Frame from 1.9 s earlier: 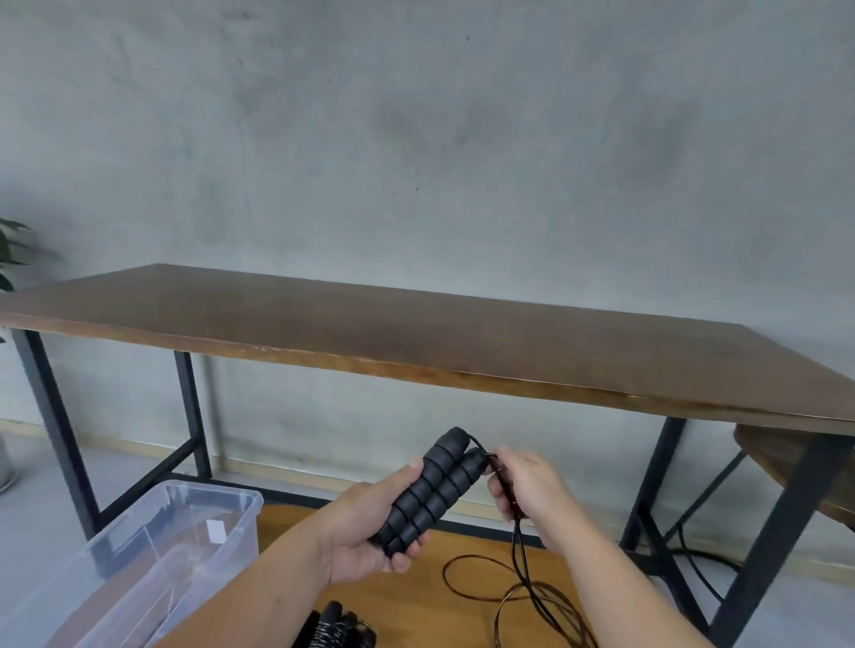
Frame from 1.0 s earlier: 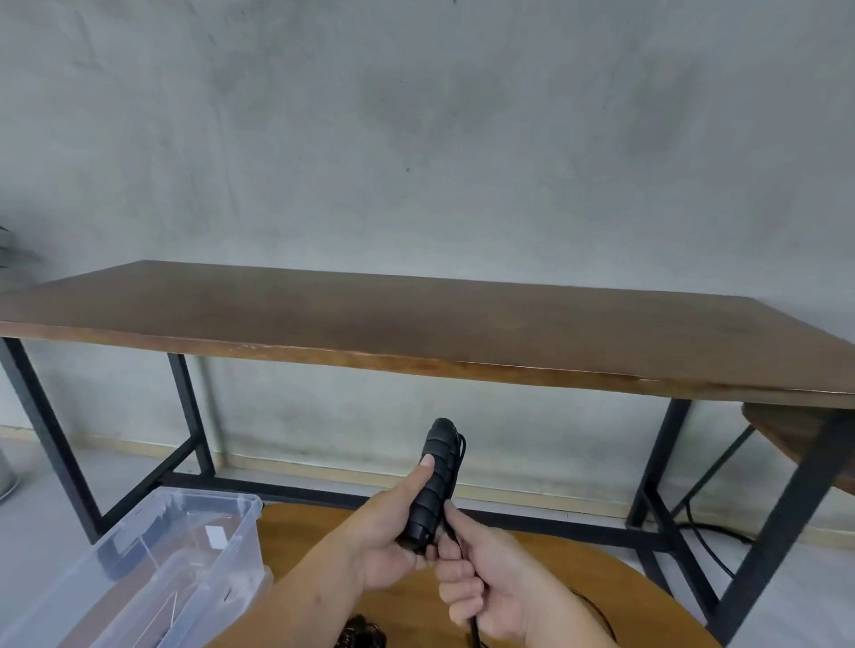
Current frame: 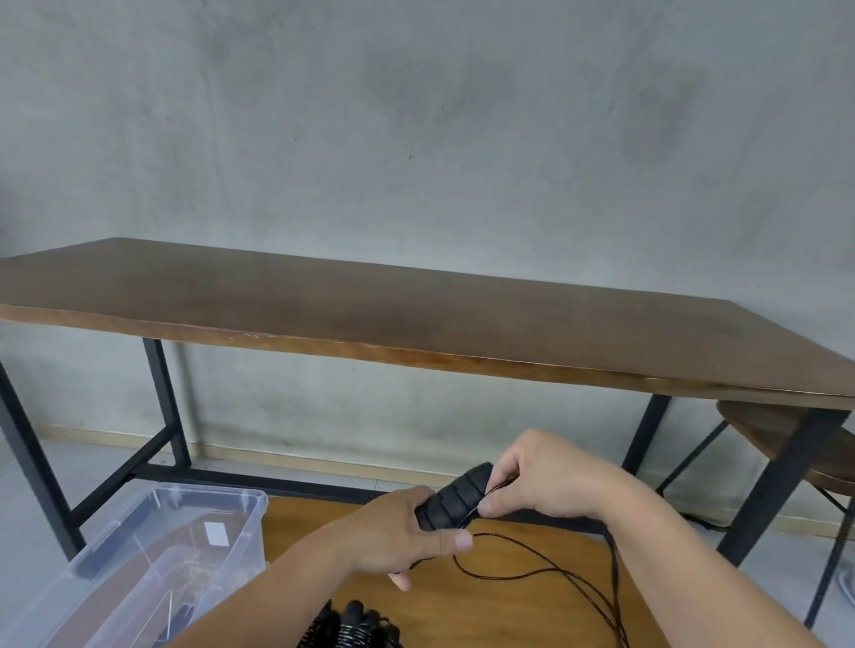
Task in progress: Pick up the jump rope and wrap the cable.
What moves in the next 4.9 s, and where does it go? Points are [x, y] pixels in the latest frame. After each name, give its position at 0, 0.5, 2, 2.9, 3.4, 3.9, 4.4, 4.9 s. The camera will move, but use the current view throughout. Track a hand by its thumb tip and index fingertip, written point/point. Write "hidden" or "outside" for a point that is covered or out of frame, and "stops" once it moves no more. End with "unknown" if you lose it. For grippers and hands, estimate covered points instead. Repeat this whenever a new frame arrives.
black jump rope with foam handles: [448, 505] [478, 525] [438, 484] [474, 469] [445, 459] [450, 473] [494, 506] [498, 494]
left hand: [479, 534]/[456, 515] [458, 568]/[455, 528] [423, 495]/[425, 466] [476, 517]/[463, 402] [437, 491]/[438, 451] [426, 482]/[434, 448] [462, 508]/[486, 478] [478, 521]/[499, 480]
right hand: [473, 507]/[481, 507] [442, 502]/[449, 486] [440, 493]/[448, 502] [448, 463]/[446, 464] [441, 489]/[439, 511] [459, 502]/[468, 511] [482, 489]/[491, 478] [490, 460]/[492, 461]

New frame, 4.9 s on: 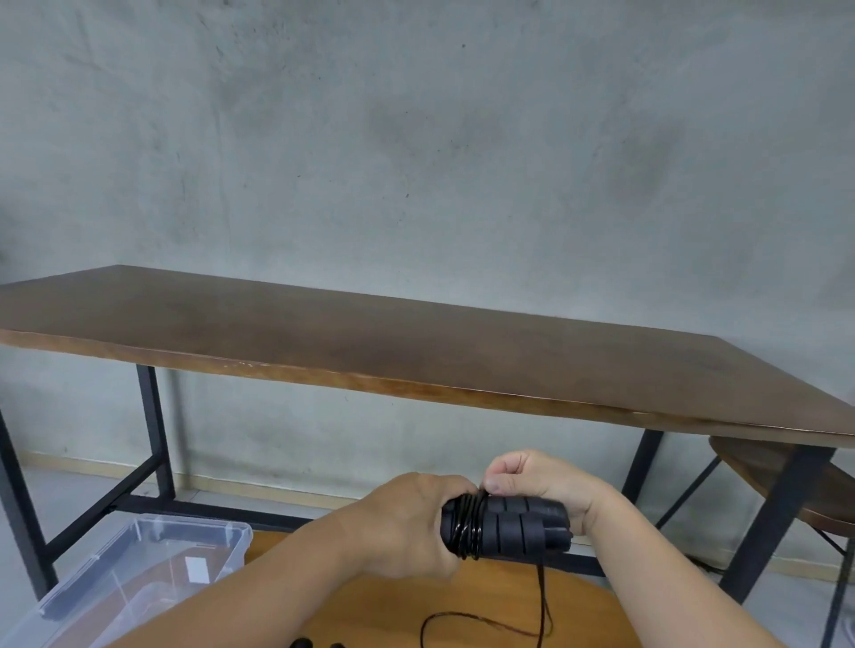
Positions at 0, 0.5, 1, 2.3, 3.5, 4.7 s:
black jump rope with foam handles: [481, 526] [453, 473] [457, 489] [480, 506] [450, 480] [477, 516]
left hand: [461, 554]/[483, 512] [452, 512]/[475, 463] [429, 497]/[447, 462] [460, 540]/[510, 452] [424, 484]/[457, 446] [464, 549]/[509, 452]
right hand: [473, 491]/[477, 493] [460, 495]/[448, 513] [467, 518]/[478, 549] [478, 474]/[479, 481] [477, 489]/[482, 495] [486, 476]/[468, 478]

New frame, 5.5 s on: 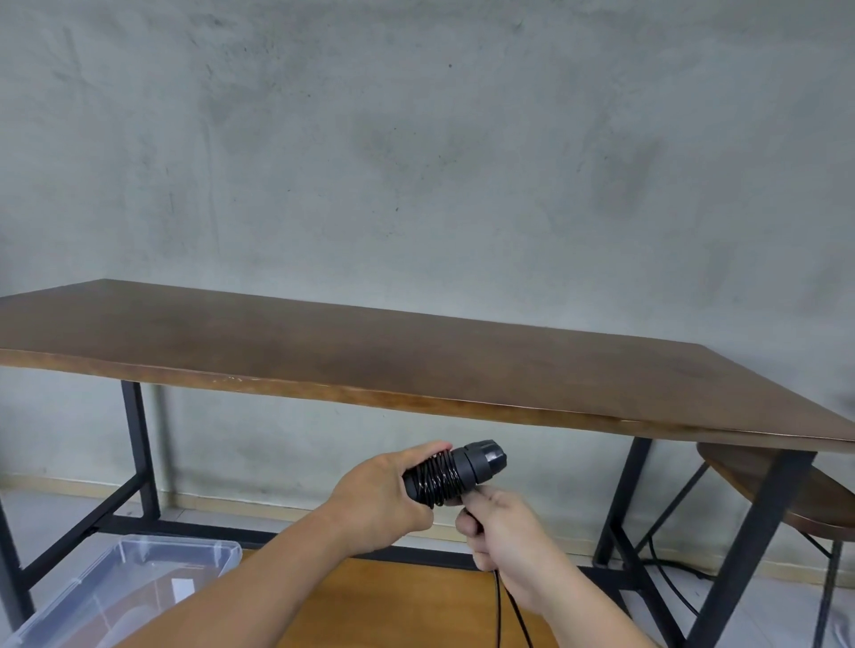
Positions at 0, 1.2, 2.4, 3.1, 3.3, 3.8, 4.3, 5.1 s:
black jump rope with foam handles: [436, 478] [471, 543] [433, 486] [446, 542] [454, 558] [457, 536] [434, 492] [424, 519]
left hand: [425, 509]/[457, 439] [455, 555]/[507, 483] [420, 508]/[449, 437] [422, 554]/[478, 488] [427, 572]/[497, 514] [439, 573]/[496, 488] [429, 535]/[459, 463] [459, 529]/[454, 480]
right hand: [465, 487]/[443, 504] [480, 507]/[494, 495] [463, 509]/[461, 538] [477, 533]/[495, 511] [474, 516]/[492, 505] [470, 490]/[474, 502] [474, 489]/[472, 492] [444, 478]/[433, 513]

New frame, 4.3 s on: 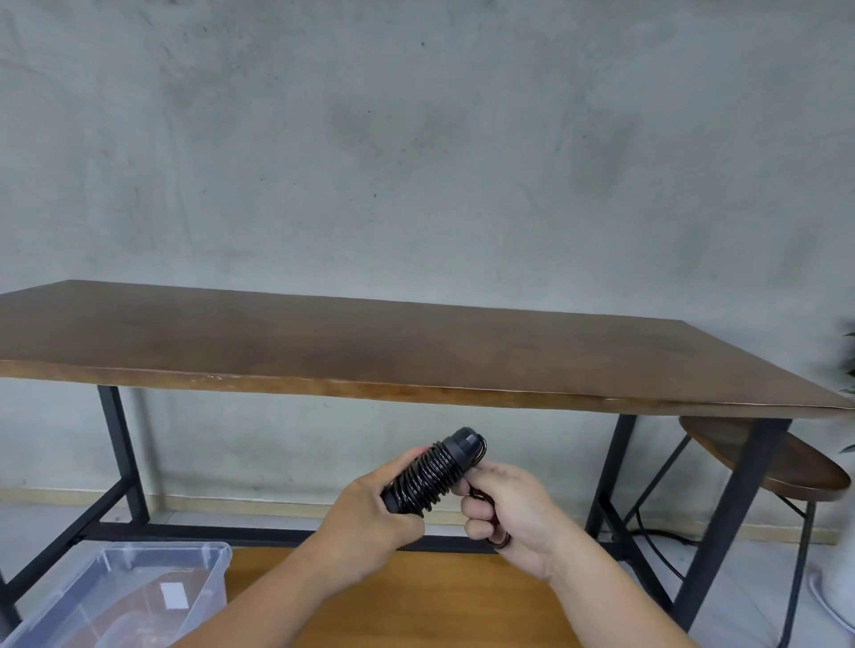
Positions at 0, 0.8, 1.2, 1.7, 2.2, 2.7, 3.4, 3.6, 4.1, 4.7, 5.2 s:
black jump rope with foam handles: [421, 481] [412, 509] [417, 515] [407, 549] [406, 543] [406, 543] [405, 550] [410, 550] [408, 546] [409, 535] [410, 535]
left hand: [417, 525]/[445, 451] [448, 517]/[441, 468] [451, 516]/[451, 469] [448, 510]/[442, 513] [430, 495]/[433, 510] [433, 498]/[437, 504] [436, 506]/[440, 506] [445, 510]/[441, 503] [443, 503]/[447, 493] [439, 495]/[442, 489] [437, 490]/[440, 486]
right hand: [462, 475]/[459, 479] [431, 467]/[421, 502] [423, 478]/[423, 515] [439, 482]/[435, 503] [469, 483]/[473, 469] [477, 467]/[469, 486] [457, 491]/[467, 517] [469, 513]/[468, 518] [448, 494]/[448, 456] [448, 478]/[455, 463] [442, 472]/[443, 464]

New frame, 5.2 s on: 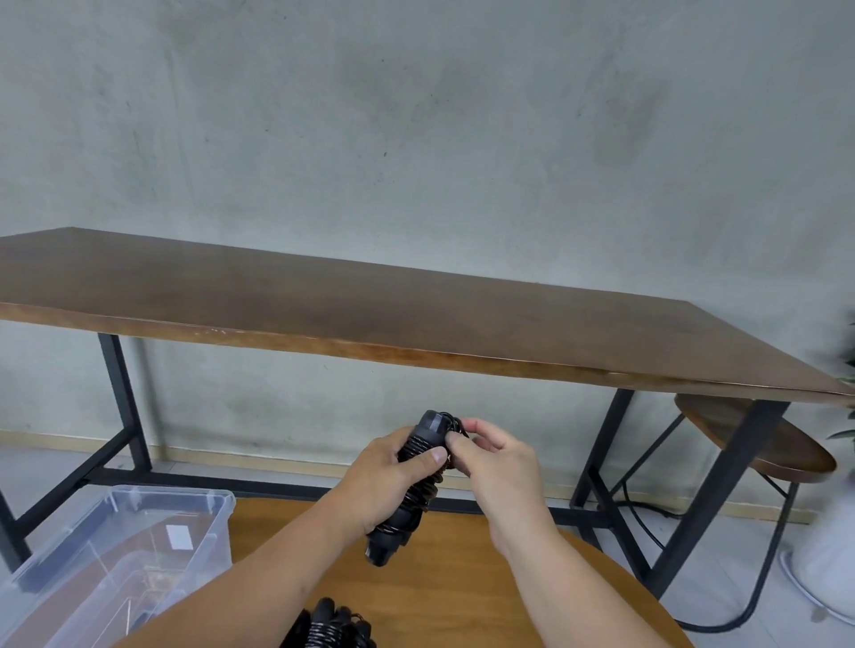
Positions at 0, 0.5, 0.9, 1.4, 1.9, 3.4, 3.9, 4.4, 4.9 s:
black jump rope with foam handles: [415, 489] [421, 493] [424, 491] [418, 490] [420, 484] [438, 471] [446, 478] [448, 494] [444, 472]
left hand: [445, 449]/[447, 445] [450, 456]/[451, 449] [454, 451]/[451, 443] [442, 450]/[441, 439] [441, 440]/[443, 436] [458, 422]/[459, 424] [467, 431]/[469, 428] [473, 449]/[470, 446] [468, 421]/[465, 426]
right hand: [449, 432]/[451, 424] [465, 446]/[461, 441] [461, 445]/[446, 431] [452, 428]/[447, 431] [450, 413]/[460, 408] [477, 414]/[469, 405] [477, 409]/[479, 399] [481, 431]/[500, 398] [479, 419]/[481, 400]

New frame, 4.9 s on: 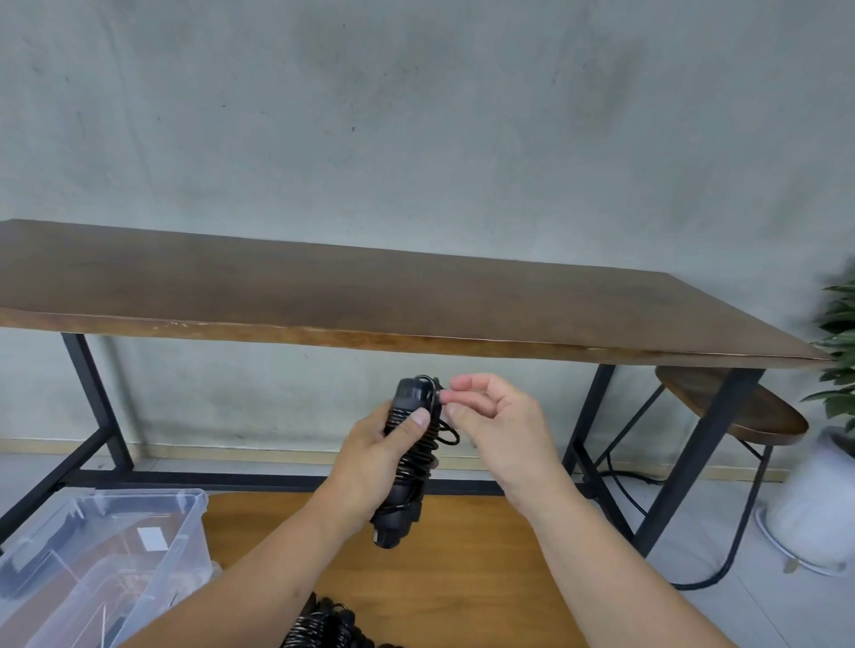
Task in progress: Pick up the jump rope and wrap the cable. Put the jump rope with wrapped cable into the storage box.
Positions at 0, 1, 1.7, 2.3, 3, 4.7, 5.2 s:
black jump rope with foam handles: [410, 462] [427, 468] [422, 480] [428, 469] [403, 461] [108, 530] [56, 564]
left hand: [434, 408]/[433, 413] [450, 420]/[448, 420] [455, 432]/[452, 428] [457, 420]/[455, 425] [435, 418]/[420, 428] [43, 524]/[49, 523] [6, 555]/[28, 551]
right hand: [446, 405]/[447, 385] [462, 409]/[453, 410] [467, 407]/[452, 397] [476, 364]/[473, 375] [422, 375]/[415, 384] [157, 515]/[175, 491] [65, 600]/[56, 598]

